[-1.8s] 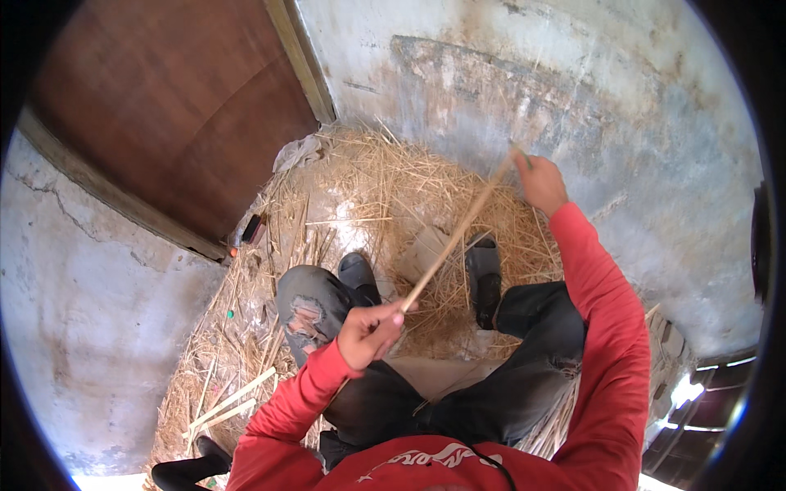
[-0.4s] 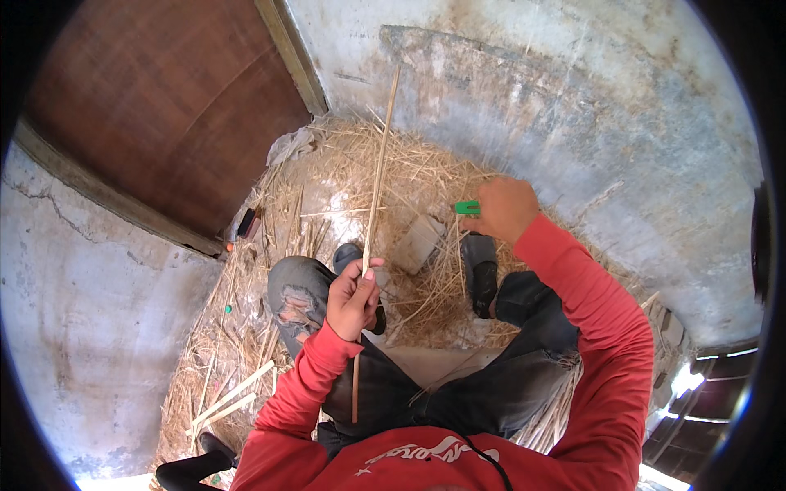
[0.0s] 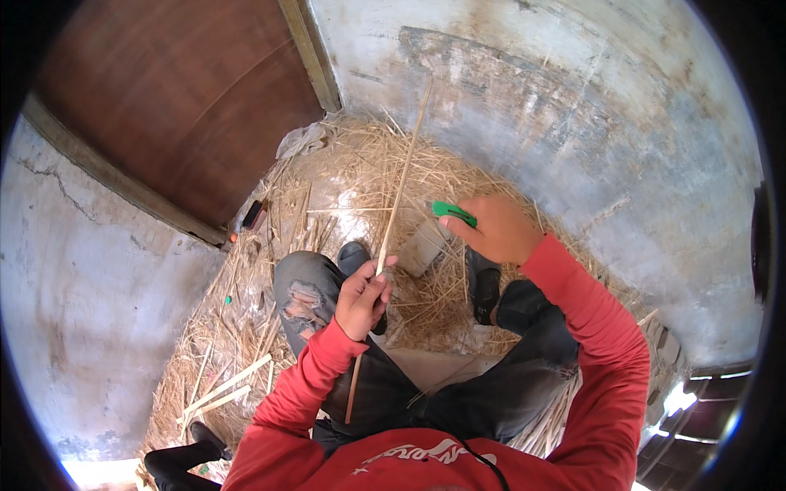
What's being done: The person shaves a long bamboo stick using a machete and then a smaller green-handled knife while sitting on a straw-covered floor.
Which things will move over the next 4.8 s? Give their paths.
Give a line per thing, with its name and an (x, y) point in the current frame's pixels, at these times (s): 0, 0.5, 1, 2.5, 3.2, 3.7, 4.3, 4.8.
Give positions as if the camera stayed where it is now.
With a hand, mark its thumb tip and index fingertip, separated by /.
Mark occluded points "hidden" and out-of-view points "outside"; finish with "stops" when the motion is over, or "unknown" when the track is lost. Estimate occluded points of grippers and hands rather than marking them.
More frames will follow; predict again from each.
long thin bamboo stick: (384, 249) (392, 252) (393, 259) (398, 260) (394, 341) (415, 285) (398, 262) (397, 278)
green-handled knife: (457, 214) (417, 251) (506, 167) (428, 241) (555, 147) (490, 151) (447, 218) (493, 164)
left hand: (382, 273)/(392, 259) (391, 273)/(397, 253) (390, 288)/(392, 266) (394, 280)/(403, 261) (377, 367)/(391, 349) (404, 315)/(418, 300) (412, 225)/(428, 223) (412, 246)/(426, 242)
right hand: (446, 229)/(470, 232) (411, 256)/(431, 256) (498, 173)/(509, 194) (420, 251)/(443, 252) (540, 141)/(545, 166) (471, 157)/(467, 178) (440, 220)/(453, 231) (476, 159)/(489, 185)

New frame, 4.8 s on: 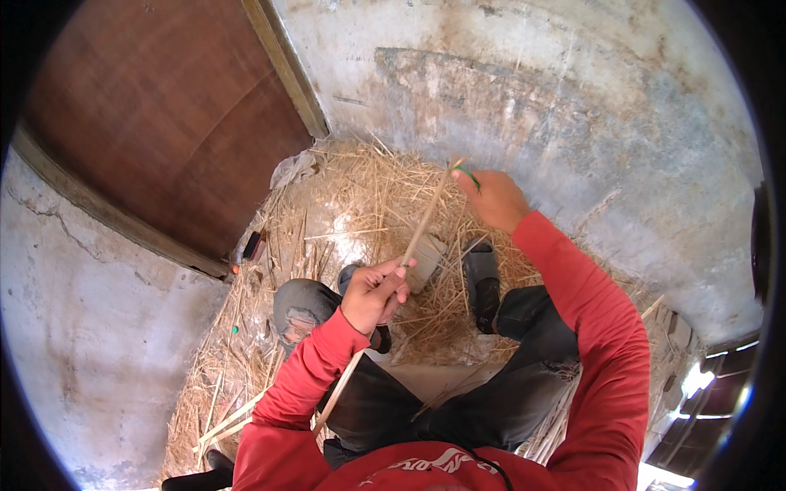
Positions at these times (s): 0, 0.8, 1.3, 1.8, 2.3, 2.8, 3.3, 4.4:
long thin bamboo stick: (387, 298) (381, 289) (379, 277) (393, 302) (378, 294) (391, 289) (392, 326) (392, 422)
green-handled knife: (470, 177) (460, 162) (423, 220) (516, 130) (420, 229) (450, 227) (564, 155) (521, 368)
left hand: (397, 267)/(412, 261) (386, 272)/(400, 257) (381, 262)/(393, 241) (390, 301)/(409, 280) (379, 285)/(398, 266) (395, 287)/(403, 263) (388, 340)/(401, 315) (381, 430)/(386, 414)
right hand: (452, 175)/(470, 197) (439, 167)/(446, 186) (410, 229)/(432, 233) (508, 133)/(518, 162) (421, 224)/(442, 239) (441, 230)/(462, 241) (563, 148)/(560, 172) (490, 372)/(482, 373)

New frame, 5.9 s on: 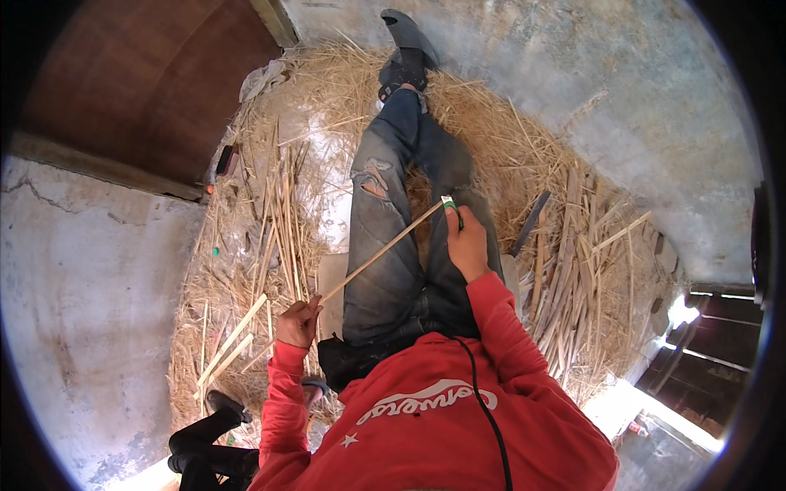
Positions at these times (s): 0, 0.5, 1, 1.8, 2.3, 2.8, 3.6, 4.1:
long thin bamboo stick: (344, 282) (357, 277) (374, 256) (372, 257) (382, 246) (361, 241) (371, 257) (373, 255)
green-handled knife: (453, 211) (438, 216) (411, 231) (386, 277) (411, 230) (392, 302) (431, 218) (405, 238)
left hand: (320, 308)/(319, 299) (334, 305)/(333, 299) (360, 275)/(356, 274) (362, 274)/(357, 276) (364, 273)/(360, 257) (353, 262)/(352, 258) (354, 279)/(351, 277) (357, 274)/(352, 274)
right hand: (450, 211)/(454, 214) (435, 216)/(440, 218) (408, 233)/(414, 238) (386, 262)/(394, 281) (393, 236)/(399, 238) (387, 298)/(394, 292) (429, 218)/(436, 231) (409, 233)/(414, 244)

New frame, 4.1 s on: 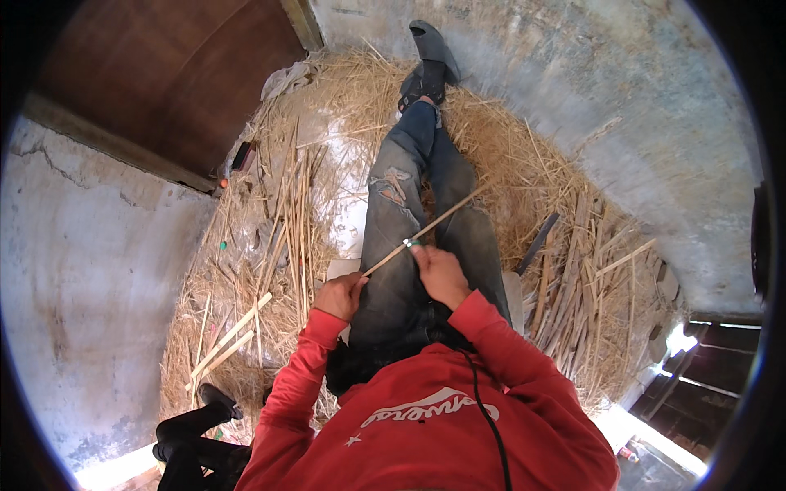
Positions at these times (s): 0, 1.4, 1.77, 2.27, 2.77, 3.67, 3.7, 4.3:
long thin bamboo stick: (384, 260) (379, 249) stops
green-handled knife: (416, 247) (527, 199) (477, 184) (445, 200) (405, 242) (374, 305) (382, 295) (483, 174)
left hand: (366, 278)/(362, 277) (358, 271)/(356, 271) (359, 271)/(356, 271) (362, 269)/(359, 270) (364, 267)/(362, 271) (366, 263)/(362, 258) stops
right hand: (421, 242)/(424, 253) (515, 194)/(516, 196) (477, 181)/(478, 197) (442, 198)/(446, 213) (402, 236)/(412, 248) (374, 299)/(377, 294) (385, 285)/(389, 279) (478, 170)/(481, 180)

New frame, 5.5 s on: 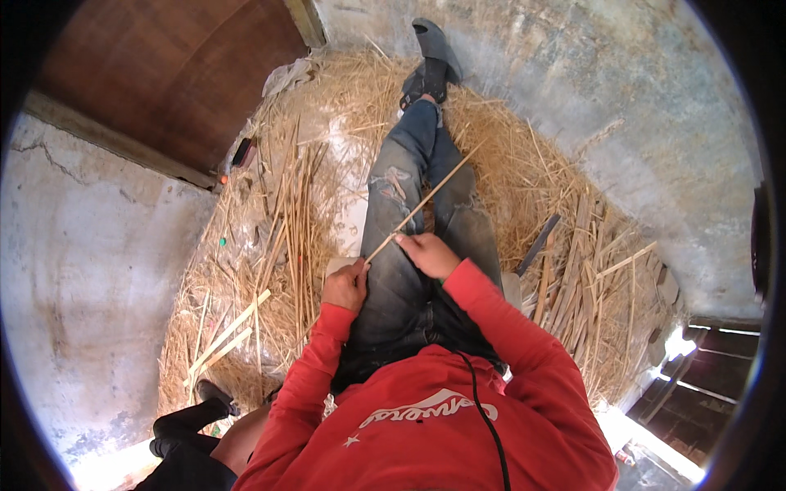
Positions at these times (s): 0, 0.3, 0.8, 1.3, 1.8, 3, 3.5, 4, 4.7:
long thin bamboo stick: (386, 242) (388, 239) (379, 242) (382, 242) (374, 244) (374, 249) (339, 284) (377, 260) (375, 262)
green-handled knife: (408, 242) (422, 221) (373, 279) (391, 228) (408, 234) (391, 248) (412, 222) (403, 251) (391, 256)
left hand: (367, 265)/(363, 259) (367, 266)/(363, 259) (366, 264)/(363, 257) (366, 264)/(363, 255) (363, 261)/(361, 257) (361, 271)/(358, 283) (321, 323)/(322, 337) (360, 283)/(359, 298) (362, 282)/(359, 293)
right hand: (400, 237)/(409, 253) (403, 226)/(420, 237) (379, 276)/(385, 267) (387, 235)/(400, 231) (399, 238)/(404, 236) (385, 251)/(406, 259) (407, 228)/(422, 234) (396, 253)/(415, 263) (385, 261)/(403, 266)

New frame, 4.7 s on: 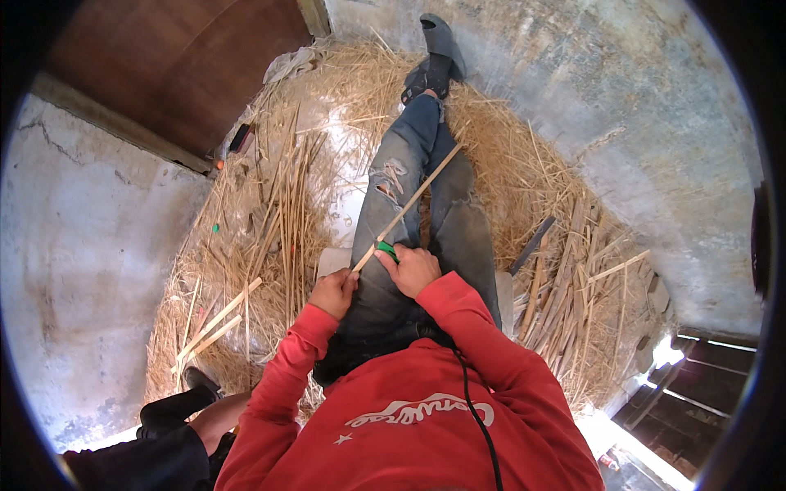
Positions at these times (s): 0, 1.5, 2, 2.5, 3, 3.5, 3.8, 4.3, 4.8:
long thin bamboo stick: (370, 254) (351, 255) (351, 255) (360, 249) (368, 251) (378, 251) (367, 259) (320, 298) (329, 265)
green-handled knife: (387, 249) hidden hidden (659, 406) (411, 239) (394, 249) (389, 250) (388, 243) (599, 153)
left hand: (356, 273)/(353, 284) (327, 289)/(328, 303) (327, 289)/(329, 303) (335, 278)/(336, 288) (353, 271)/(349, 278) (360, 270)/(357, 276) (354, 276)/(349, 279) (292, 326)/(287, 327) (303, 302)/(306, 312)

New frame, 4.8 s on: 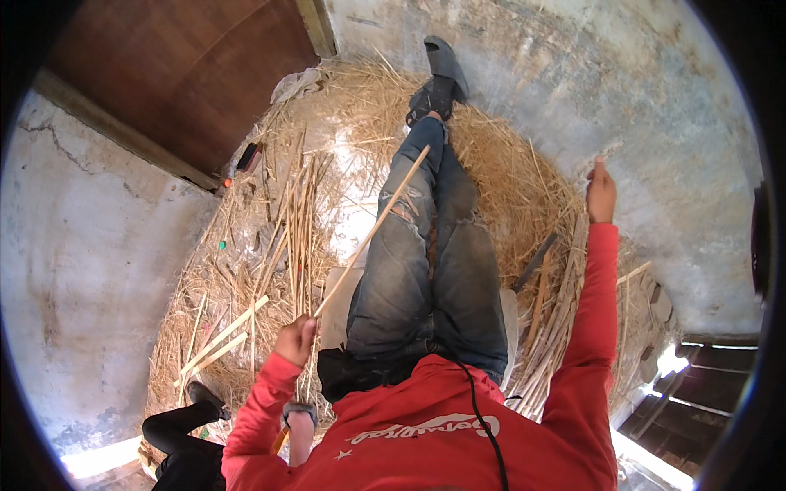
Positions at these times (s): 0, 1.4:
long thin bamboo stick: (338, 284) (323, 297)
green-handled knife: (598, 169) (539, 180)
left hand: (313, 320)/(314, 329) (301, 329)/(295, 331)
right hand: (590, 163)/(583, 177) (529, 178)/(527, 181)

